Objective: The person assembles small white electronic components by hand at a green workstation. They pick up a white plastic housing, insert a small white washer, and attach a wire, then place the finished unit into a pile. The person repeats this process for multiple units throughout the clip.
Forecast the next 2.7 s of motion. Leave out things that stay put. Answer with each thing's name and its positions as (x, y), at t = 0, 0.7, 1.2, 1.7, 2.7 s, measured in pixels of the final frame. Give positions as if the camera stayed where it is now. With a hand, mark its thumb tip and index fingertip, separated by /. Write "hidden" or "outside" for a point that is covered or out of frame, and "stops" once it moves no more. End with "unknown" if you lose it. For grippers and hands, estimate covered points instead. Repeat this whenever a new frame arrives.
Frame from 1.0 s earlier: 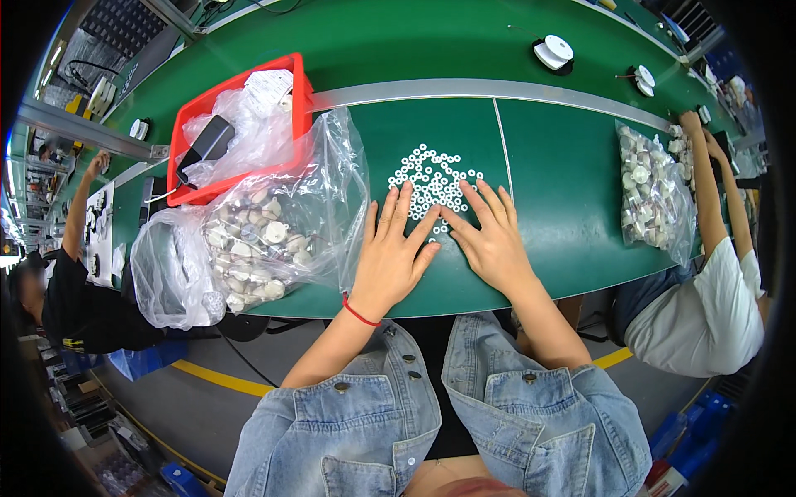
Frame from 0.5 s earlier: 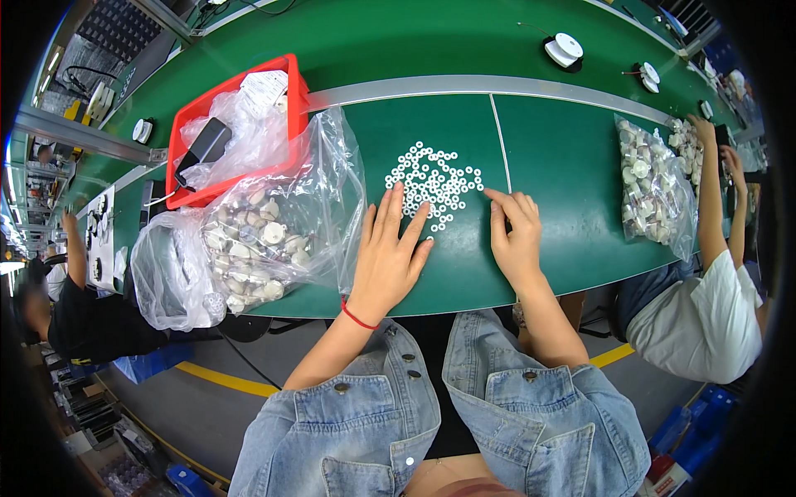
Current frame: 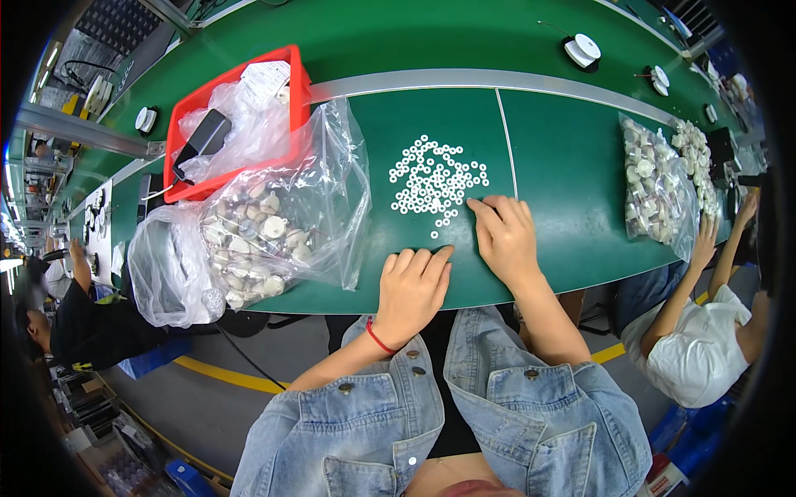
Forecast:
left hand: (445, 268)/(449, 248) (432, 243)/(421, 225) (431, 238)/(427, 237) (415, 235)/(414, 227) (422, 243)/(423, 230)
right hand: (481, 217)/(473, 201) (447, 231)/(444, 218) (453, 229)/(451, 222) (451, 234)/(450, 222) (453, 235)/(452, 229)

